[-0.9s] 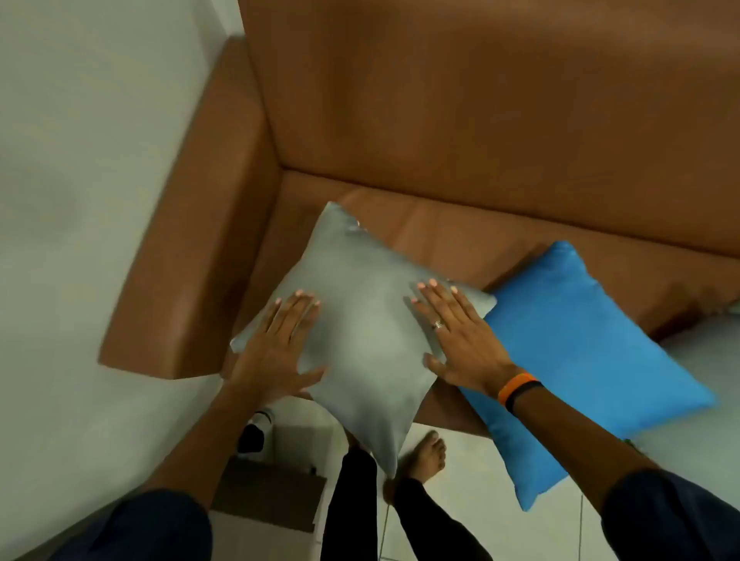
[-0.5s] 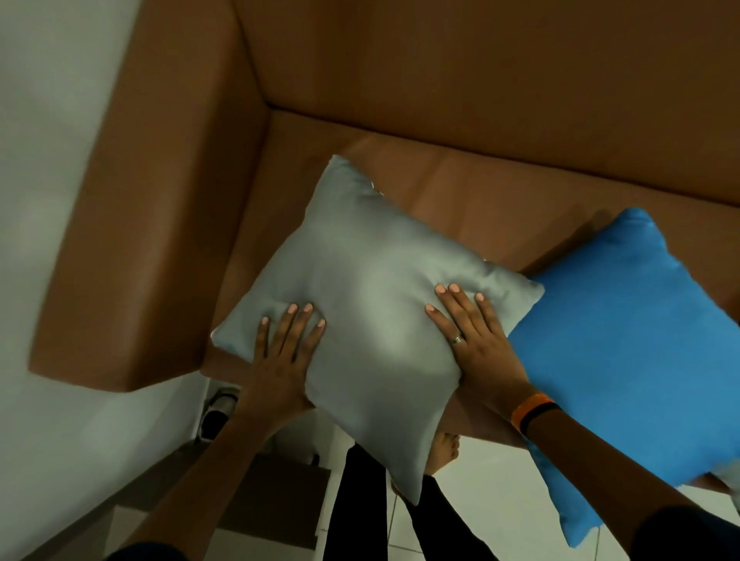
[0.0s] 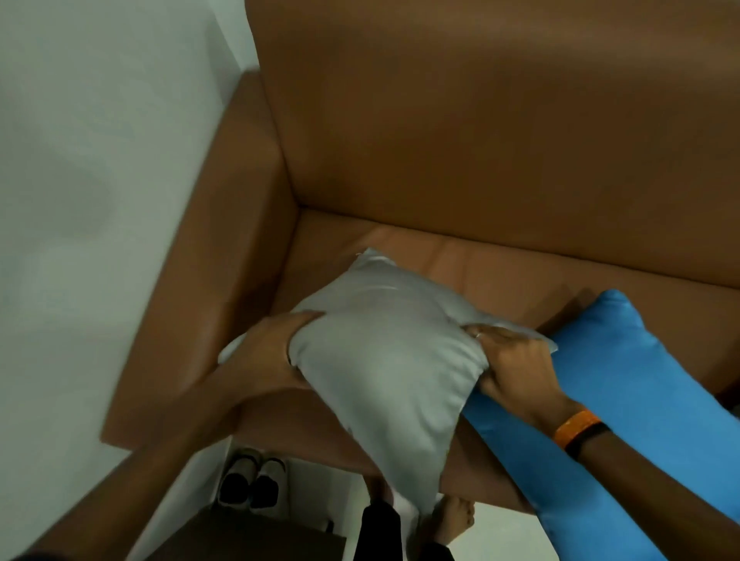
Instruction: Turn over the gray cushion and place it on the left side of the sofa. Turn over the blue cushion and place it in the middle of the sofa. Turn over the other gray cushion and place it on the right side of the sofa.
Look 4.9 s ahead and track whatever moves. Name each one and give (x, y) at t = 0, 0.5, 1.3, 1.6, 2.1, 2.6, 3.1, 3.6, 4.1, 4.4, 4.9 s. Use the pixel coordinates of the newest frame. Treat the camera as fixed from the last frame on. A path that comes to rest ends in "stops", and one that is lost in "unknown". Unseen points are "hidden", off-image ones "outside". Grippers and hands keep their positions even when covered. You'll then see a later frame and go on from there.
gray cushion with cream floral side: (394, 306) (398, 196) (386, 198) stops
blue cushion with fan-patterned side: (630, 428) (630, 428) (630, 428) (630, 428) (616, 442) (683, 273) (657, 220) (633, 230) stops

